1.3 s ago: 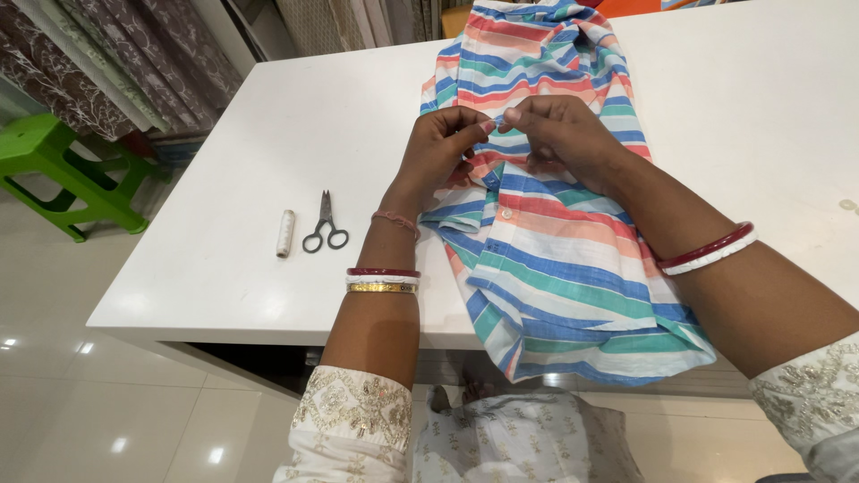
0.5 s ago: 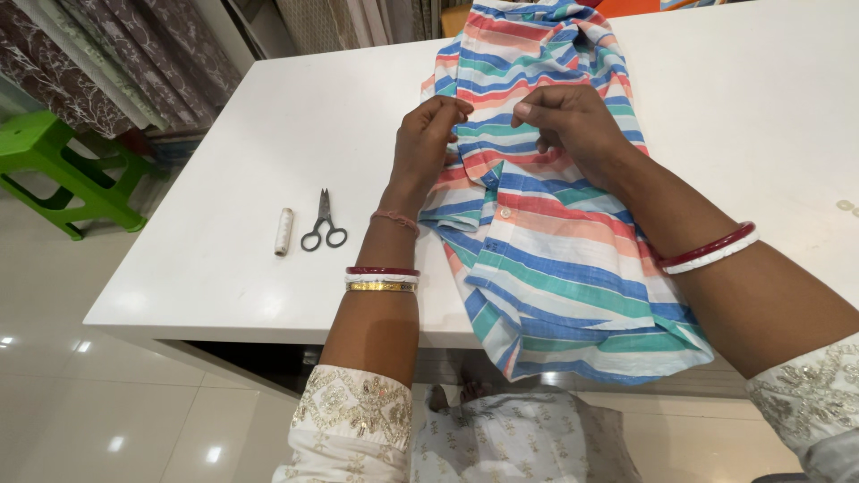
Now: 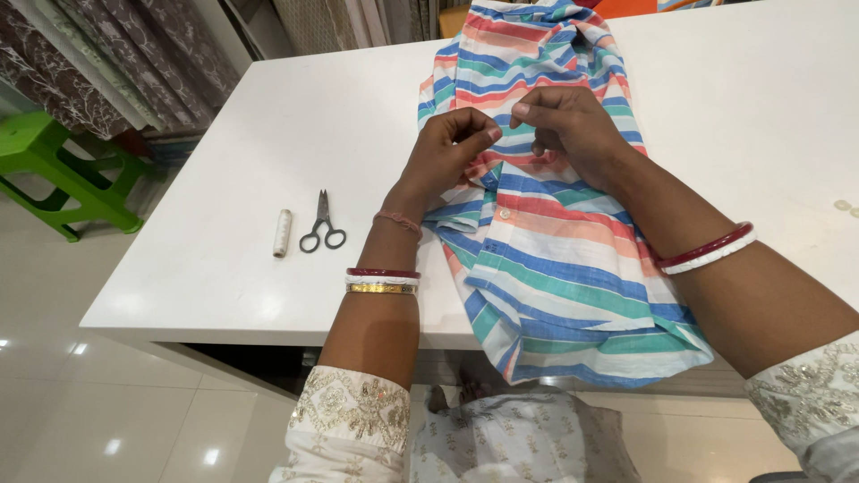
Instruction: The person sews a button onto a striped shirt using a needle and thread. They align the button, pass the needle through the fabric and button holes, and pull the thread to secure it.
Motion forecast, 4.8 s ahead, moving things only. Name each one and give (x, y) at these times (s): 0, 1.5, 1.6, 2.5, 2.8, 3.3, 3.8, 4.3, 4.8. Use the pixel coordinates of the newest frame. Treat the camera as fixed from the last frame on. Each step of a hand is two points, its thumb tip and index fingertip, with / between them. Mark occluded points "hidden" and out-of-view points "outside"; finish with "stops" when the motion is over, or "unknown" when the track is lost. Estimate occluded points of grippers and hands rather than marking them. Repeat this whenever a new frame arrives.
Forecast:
sewing needle with white thread: (511, 117) (514, 118) (514, 114) (487, 128) (489, 128) (503, 133) (497, 133) stops
left hand: (496, 136)/(495, 138) (505, 132)/(508, 132) (497, 126)/(502, 127) (479, 118)/(479, 136) (484, 112)/(494, 125) (497, 132)/(499, 136) (492, 134)/(498, 137) (498, 141)/(497, 143) (496, 133)/(497, 136)
right hand: (518, 108)/(515, 125) (520, 105)/(517, 121) (526, 102)/(523, 119) (499, 146)/(493, 149) (503, 145)/(499, 144) (511, 140)/(516, 140) (504, 137)/(506, 126) (506, 137)/(507, 134) (500, 152)/(494, 137)

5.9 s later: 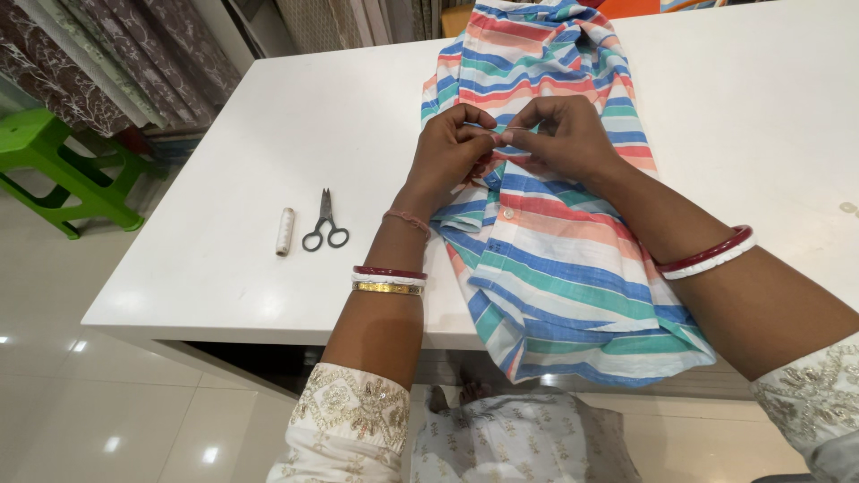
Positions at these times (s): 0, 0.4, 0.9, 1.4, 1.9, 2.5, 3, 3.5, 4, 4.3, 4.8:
left hand: (495, 139)/(493, 128) (508, 138)/(499, 130) (494, 138)/(502, 143) (487, 130)/(498, 126) (488, 126)/(498, 123) (501, 135)/(497, 139) (488, 117)/(490, 134) (498, 125)/(500, 138) (499, 134)/(497, 137) stops

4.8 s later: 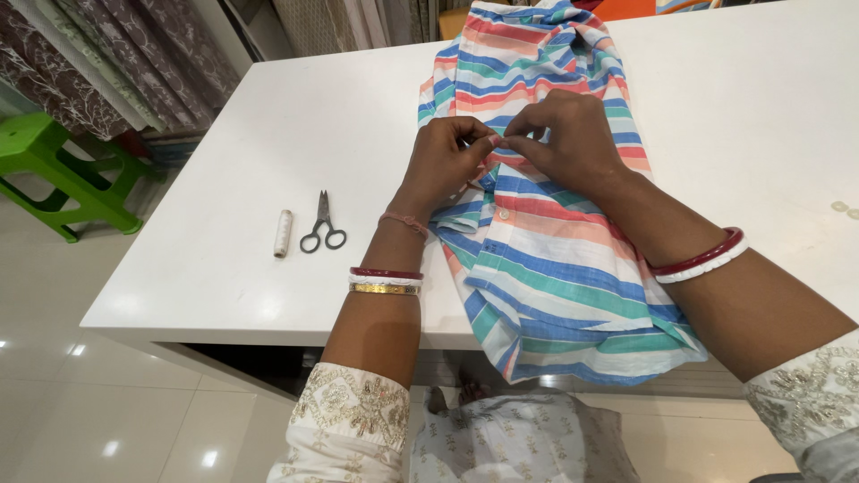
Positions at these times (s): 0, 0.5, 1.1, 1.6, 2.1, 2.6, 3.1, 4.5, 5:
right hand: (502, 143)/(512, 134) (505, 140)/(504, 119) (501, 143)/(506, 129) (511, 142)/(517, 133) (509, 141)/(512, 133) (511, 141)/(514, 132) (509, 136)/(509, 133) (508, 140)/(511, 127) (522, 114)/(526, 130)

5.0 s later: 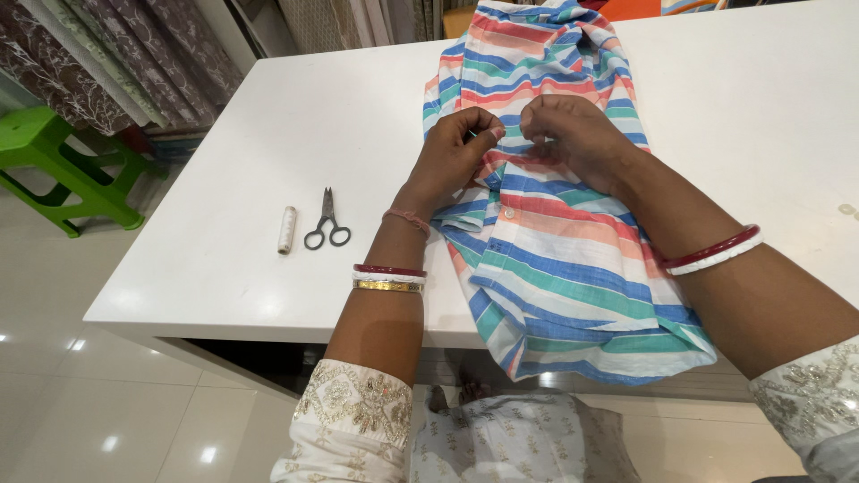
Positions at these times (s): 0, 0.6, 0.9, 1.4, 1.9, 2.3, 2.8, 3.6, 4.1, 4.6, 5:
sewing needle with white thread: (510, 129) (506, 132) (503, 132) (506, 132) (509, 132) (506, 129) (504, 129) (508, 129) (515, 134) (528, 115) (535, 108)
left hand: (502, 131)/(498, 138) (495, 131)/(497, 138) (498, 130)/(500, 136) (501, 131)/(499, 140) (504, 134)/(502, 135) (500, 129)/(503, 141) (497, 129)/(501, 137) (502, 128)/(501, 138) (511, 142)/(508, 143) (506, 147)/(506, 152) (507, 150)/(507, 157)
right hand: (529, 114)/(532, 130) (519, 142)/(522, 128) (512, 142)/(517, 126) (512, 140)/(517, 130) (514, 137)/(522, 134) (511, 137)/(518, 130) (508, 138)/(517, 123) (516, 126)/(514, 130) (522, 117)/(515, 129) (532, 105)/(524, 111) (539, 101)/(538, 108)

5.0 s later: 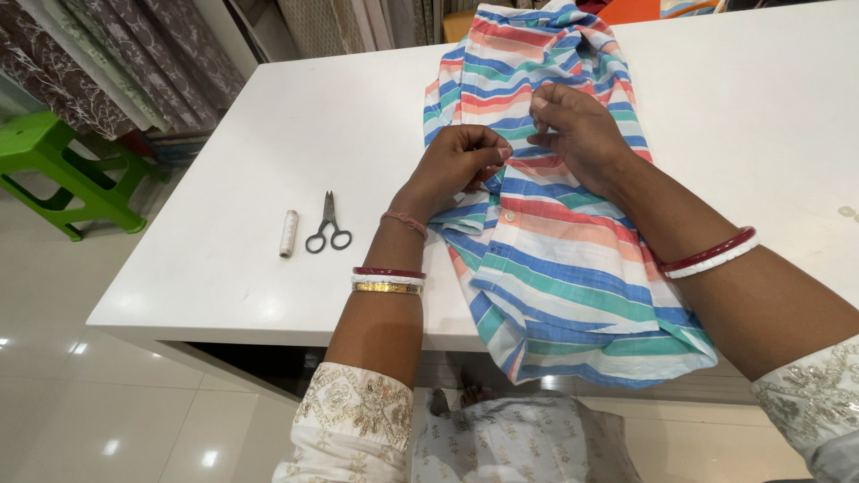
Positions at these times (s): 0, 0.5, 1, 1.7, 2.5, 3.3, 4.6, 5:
striped shirt: (556, 204) (556, 204) (556, 204) (556, 204) (524, 144) (535, 133) (469, 162) (362, 192)
sewing needle with white thread: (533, 111) (532, 110) (510, 125) (631, 35) (500, 214) (504, 189) hidden hidden
left hand: (506, 153)/(505, 159) (499, 145)/(500, 148) (428, 100)/(431, 101) (394, 106)/(396, 108) (457, 151)/(450, 154) (440, 167)/(434, 160) (476, 229)/(438, 199) (546, 242)/(509, 199)
right hand: (537, 104)/(536, 111) (537, 97)/(530, 105) (515, 126)/(524, 151) (633, 39)/(650, 71) (505, 225)/(509, 209) (505, 192)/(508, 183) (560, 205)/(561, 190) (610, 193)/(630, 176)

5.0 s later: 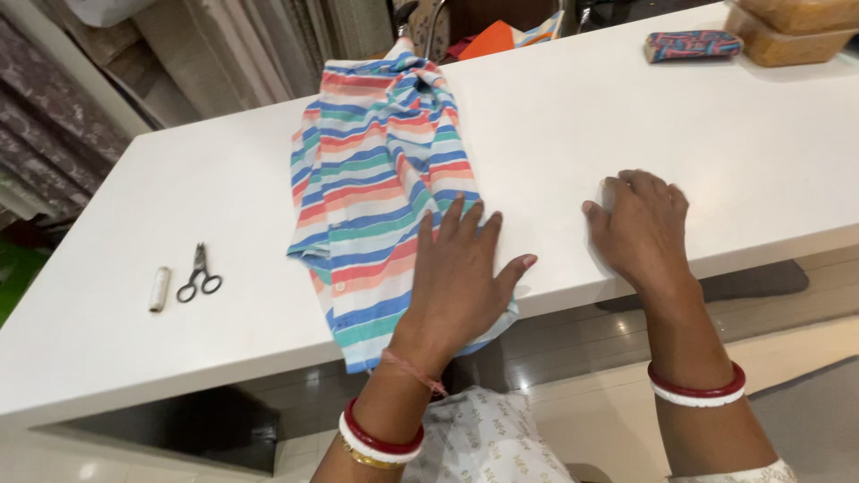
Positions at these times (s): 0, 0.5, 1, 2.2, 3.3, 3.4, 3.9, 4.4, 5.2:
striped shirt: (387, 204) (387, 204) (387, 204) (489, 244) (504, 232) (504, 232) (505, 225) (510, 221) (515, 220)
sewing needle with white thread: hidden hidden hidden (418, 187) (438, 174) (438, 172) (463, 190) (453, 90) (535, 180)
small cream button: hidden hidden hidden (415, 188) (436, 175) (436, 173) (438, 170) stops
left hand: (530, 258)/(493, 216) (566, 222)/(561, 186) (560, 209)/(551, 171) (409, 192)/(404, 194) (434, 179)/(423, 163) (437, 176)/(426, 158) (436, 172)/(423, 159) (440, 167)/(426, 155) (443, 167)/(432, 152)
right hand: (591, 208)/(610, 190) (589, 197)/(584, 193) (573, 183)/(570, 180) (424, 192)/(427, 183) (442, 179)/(445, 173) (443, 177)/(445, 171) (466, 196)/(473, 190) (456, 97)/(454, 120) (537, 183)/(569, 177)

